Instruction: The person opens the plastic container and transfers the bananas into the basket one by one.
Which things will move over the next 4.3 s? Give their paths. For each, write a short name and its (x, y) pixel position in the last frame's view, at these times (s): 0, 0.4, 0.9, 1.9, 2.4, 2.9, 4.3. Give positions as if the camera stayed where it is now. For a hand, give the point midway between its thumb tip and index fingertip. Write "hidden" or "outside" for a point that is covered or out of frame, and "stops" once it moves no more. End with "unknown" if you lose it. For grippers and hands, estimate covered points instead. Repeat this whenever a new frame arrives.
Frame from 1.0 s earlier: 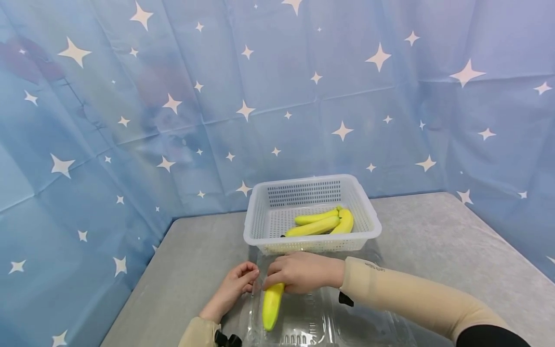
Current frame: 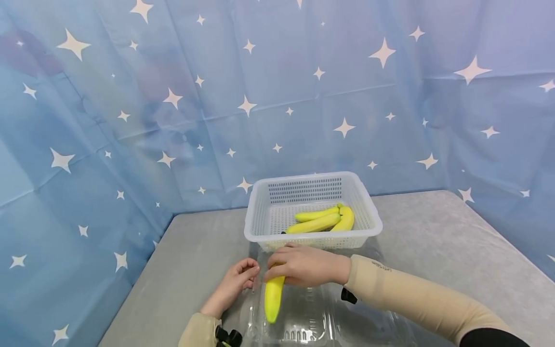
yellow banana: (275, 286) (276, 285) (276, 278) (277, 258) (278, 250) (280, 230) (281, 202)
right hand: (279, 282) (282, 278) (281, 274) (281, 255) (283, 249) (285, 232) (288, 205)

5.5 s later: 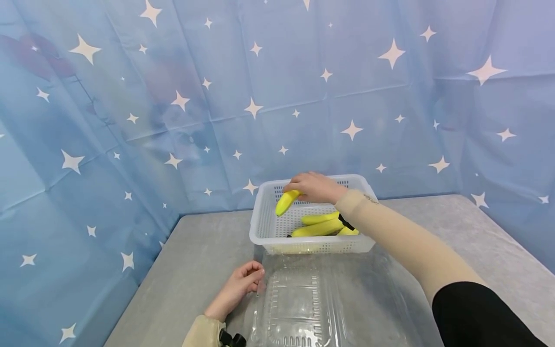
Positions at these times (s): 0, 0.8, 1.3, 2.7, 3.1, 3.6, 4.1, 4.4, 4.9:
yellow banana: (290, 197) (287, 205) (286, 210) (288, 222) (291, 222) stops
right hand: (297, 199) (294, 206) (292, 211) (294, 223) (296, 223) (297, 223) (299, 222) (302, 220) (306, 219)

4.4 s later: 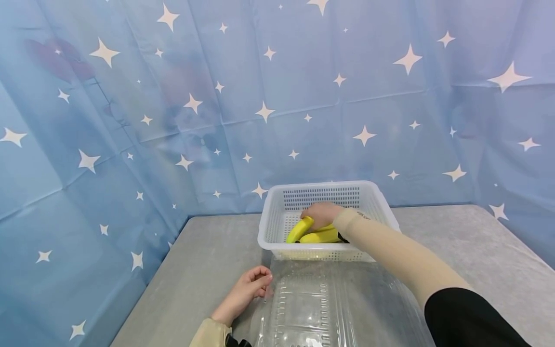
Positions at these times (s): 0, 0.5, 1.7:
right hand: (312, 225) (315, 225) (346, 210)

